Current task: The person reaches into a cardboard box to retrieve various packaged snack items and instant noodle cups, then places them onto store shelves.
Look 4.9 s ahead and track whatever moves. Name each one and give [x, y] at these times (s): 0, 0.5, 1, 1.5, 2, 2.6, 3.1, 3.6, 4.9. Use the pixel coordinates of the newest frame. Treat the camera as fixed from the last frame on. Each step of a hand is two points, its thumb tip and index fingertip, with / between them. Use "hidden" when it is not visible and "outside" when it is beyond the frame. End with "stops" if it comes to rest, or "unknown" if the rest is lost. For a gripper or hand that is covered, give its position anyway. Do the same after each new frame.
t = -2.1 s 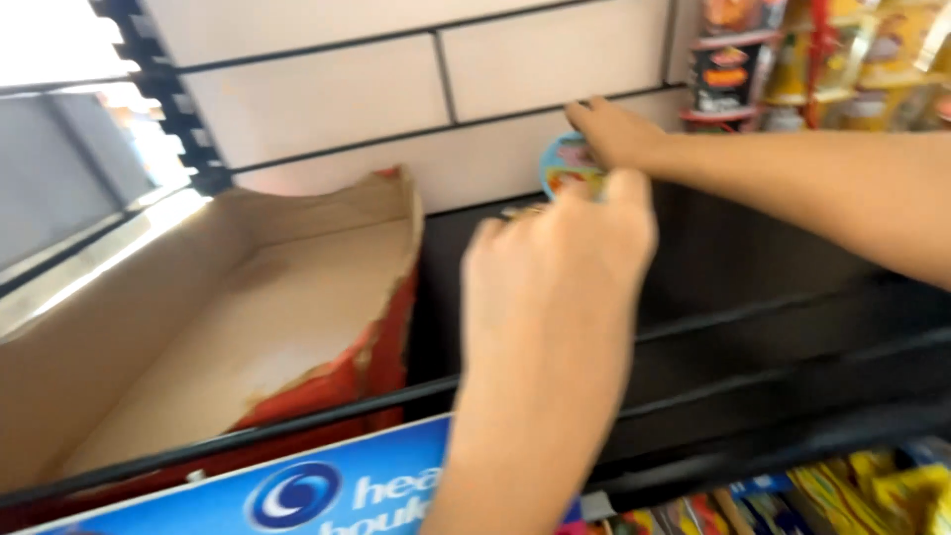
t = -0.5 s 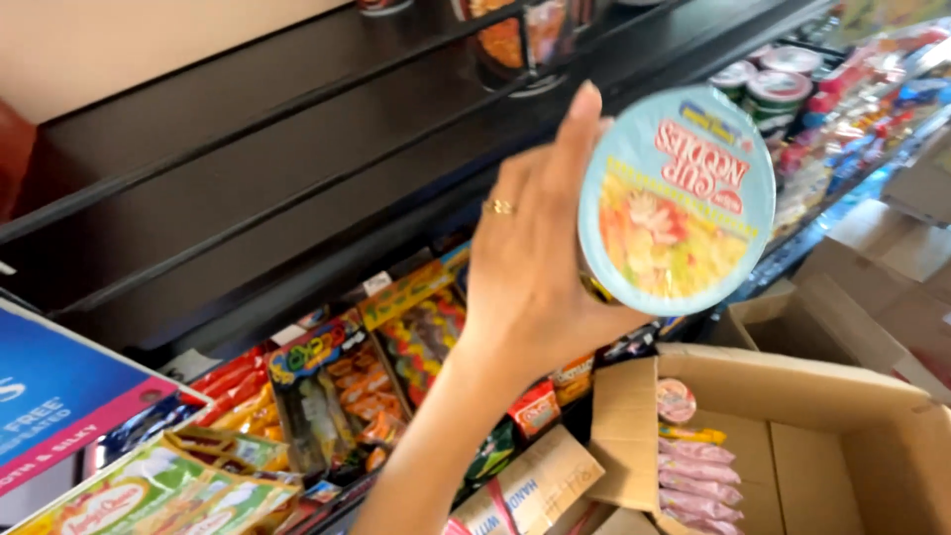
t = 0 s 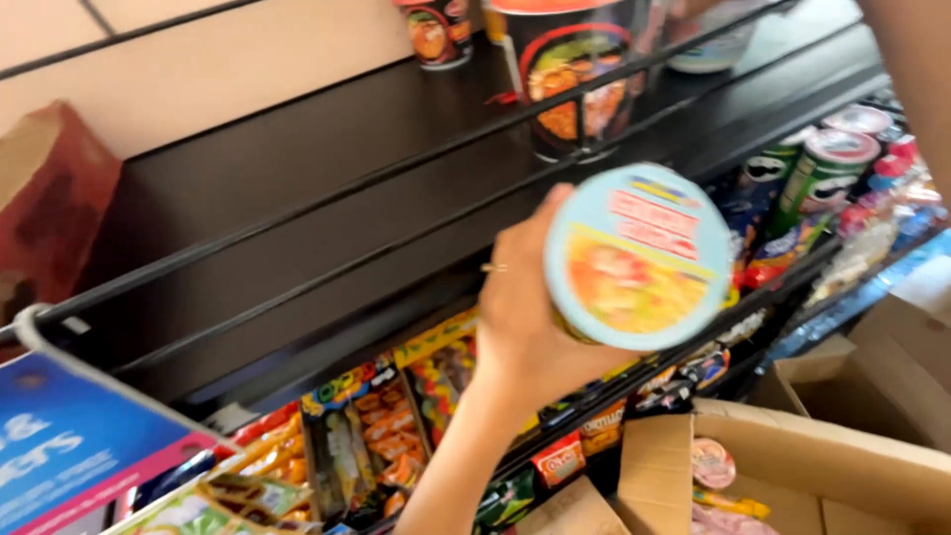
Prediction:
light blue Cup Noodles cup: [636, 260] [635, 314] [719, 446] [748, 462] [748, 478] [763, 468] [761, 445] [755, 442] [762, 465]
light blue Cup Noodles cup: hidden hidden [799, 412] [778, 454] [743, 450] [734, 454] hidden hidden hidden
left hand: [649, 321]/[567, 208] [647, 372]/[559, 255] [744, 491]/[689, 439] [779, 479]/[708, 448] [778, 493]/[715, 463] [791, 471]/[745, 461] [761, 470]/[741, 425] [771, 490]/[735, 433] [727, 362]/[740, 354]

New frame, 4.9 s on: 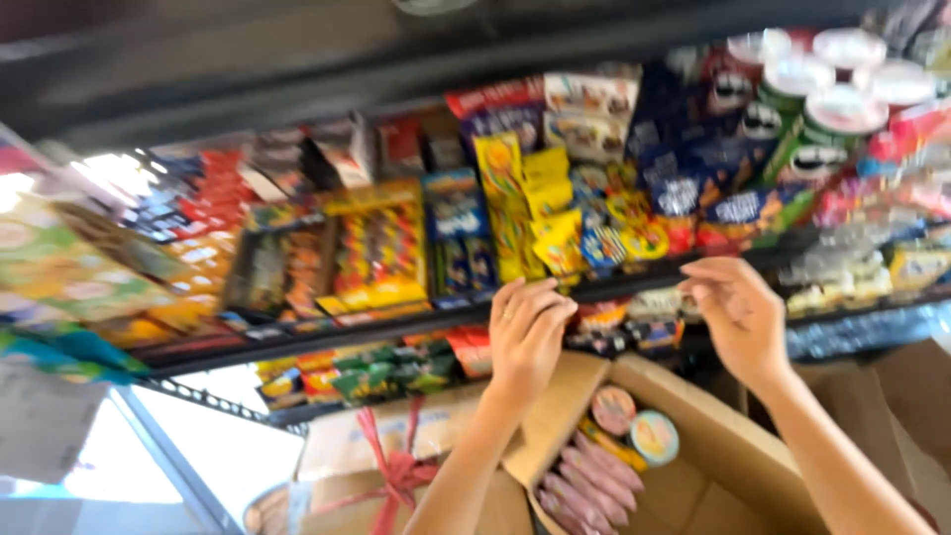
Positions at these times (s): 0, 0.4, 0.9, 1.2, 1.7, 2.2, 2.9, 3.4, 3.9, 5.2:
black noodle cup with red lid: hidden outside outside outside outside outside outside outside [342, 85] [626, 365]
black noodle cup with red lid: hidden outside outside outside outside outside outside outside [594, 18] [672, 380]
left hand: [565, 315]/[571, 310] [394, 170]/[372, 167] outside outside outside outside outside outside [351, 111]/[275, 68] [632, 400]/[621, 365]
right hand: [697, 290]/[690, 273] [623, 130]/[622, 108] outside outside outside outside outside outside [623, 90]/outside [665, 424]/[696, 380]

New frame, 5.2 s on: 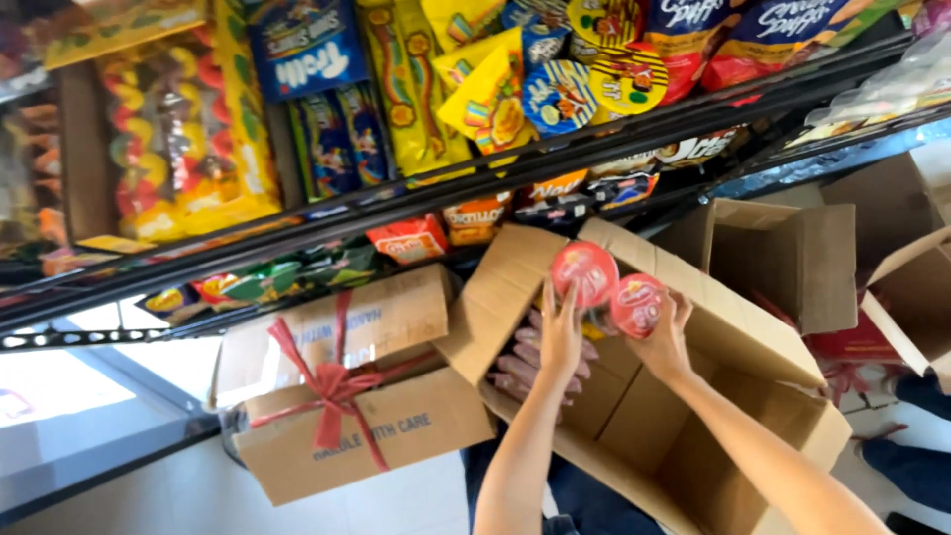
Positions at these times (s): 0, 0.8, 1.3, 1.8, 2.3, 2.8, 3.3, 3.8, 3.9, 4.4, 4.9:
black noodle cup with red lid: [582, 276] [583, 273] [579, 274] [580, 271] [577, 316] stops
left hand: [586, 314]/[576, 278] [595, 302]/[609, 277] [597, 322]/[616, 286] [581, 329]/[592, 286] [610, 295]/[582, 291] unknown
right hand: [620, 335]/[660, 287] [620, 327]/[656, 284] [630, 322]/[646, 282] [671, 300]/[680, 289] [730, 240]/[723, 231] outside unknown

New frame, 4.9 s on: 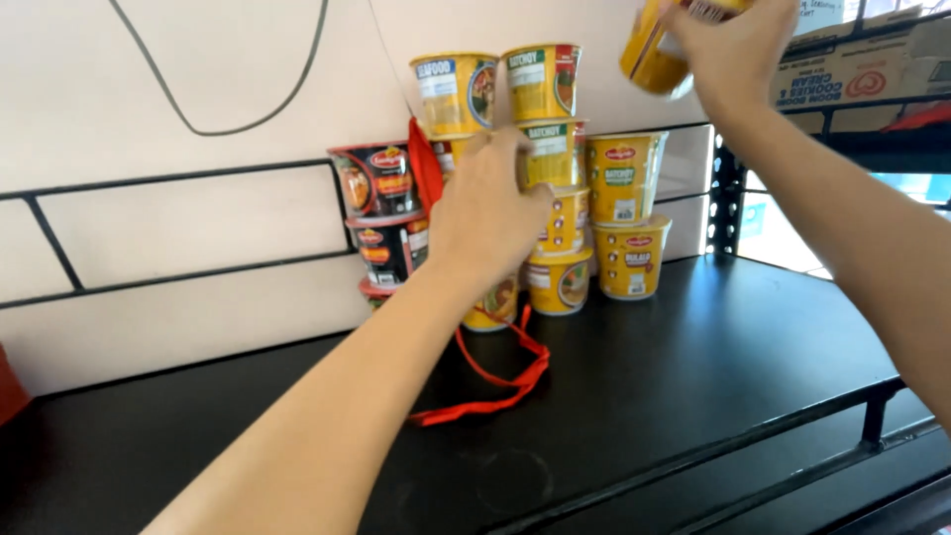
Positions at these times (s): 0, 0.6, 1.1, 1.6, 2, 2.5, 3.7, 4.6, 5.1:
large yellow Bulalo noodle cup: [672, 42] [506, 145] [507, 149] [511, 147] [522, 141] [709, 183] outside outside outside
large yellow Batchoy noodle cup: [624, 178] [624, 178] [642, 169] [638, 171] [661, 108] [869, 205] outside outside outside
left hand: [542, 187]/[521, 146] [567, 163]/[418, 65] [561, 167]/[422, 74] [571, 156]/[420, 85] [583, 148]/[409, 106] [760, 231]/[624, 105] outside outside outside
right hand: [670, 17]/outside [649, 51]/[648, 28] [619, 167]/[663, 137] [611, 164]/[666, 125] [646, 97]/[716, 63] [840, 208]/[902, 115] outside outside outside

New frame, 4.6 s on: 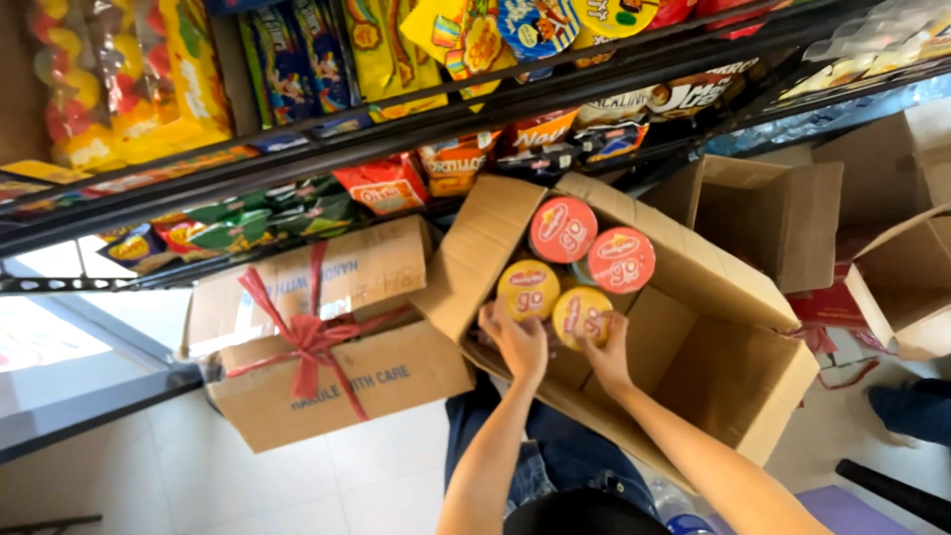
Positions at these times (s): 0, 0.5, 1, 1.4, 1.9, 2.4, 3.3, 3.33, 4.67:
left hand: [531, 319]/[508, 290] [514, 298]/[508, 299] [523, 292]/[524, 298] [577, 313]/[566, 310] [563, 309]/[556, 316] [543, 319]/[522, 306] unknown
right hand: [573, 333]/[603, 311] [599, 325]/[594, 319] [612, 322]/[609, 311] [608, 318]/[605, 323] [608, 318]/[612, 331] [631, 316]/[636, 313] unknown

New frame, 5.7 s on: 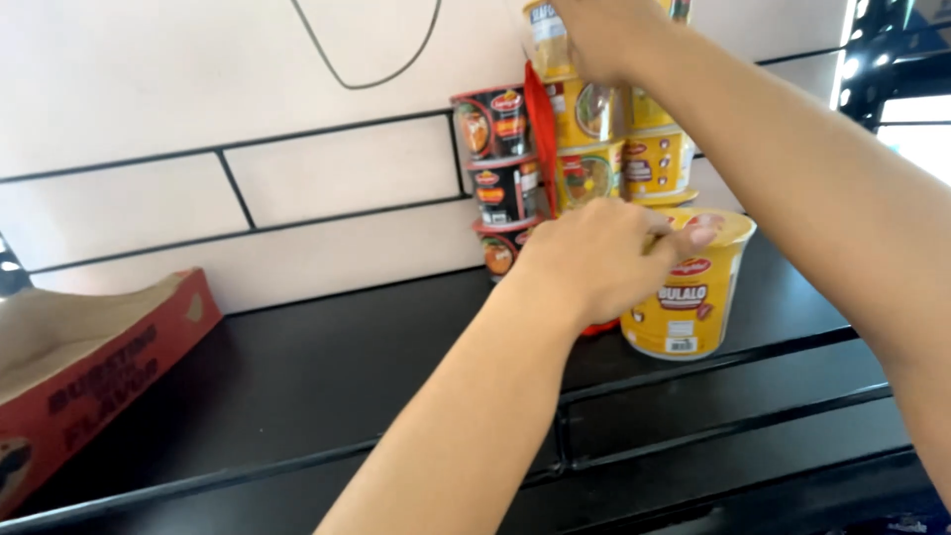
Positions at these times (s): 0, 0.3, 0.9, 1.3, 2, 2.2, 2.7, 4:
small yellow Seafood noodle cup: [556, 39] [564, 41] [571, 18] [581, 176] [550, 138] [556, 141] [635, 164] hidden
small yellow noodle cup: [585, 113] [585, 113] [585, 113] [579, 104] [569, 93] [596, 49] [737, 44] outside
left hand: [709, 233]/[679, 246] [699, 213]/[639, 241] [602, 190]/[579, 153] [610, 118]/[431, 28] [589, 110]/[459, 30] [591, 124]/[475, 17] [670, 217]/[641, 66] outside
right hand: [575, 48]/[559, 11] [552, 53]/[571, 29] [553, 28]/outside [586, 131]/[521, 136] [572, 111]/[591, 97] [562, 61]/[609, 25] [679, 125]/outside [834, 303]/[812, 182]

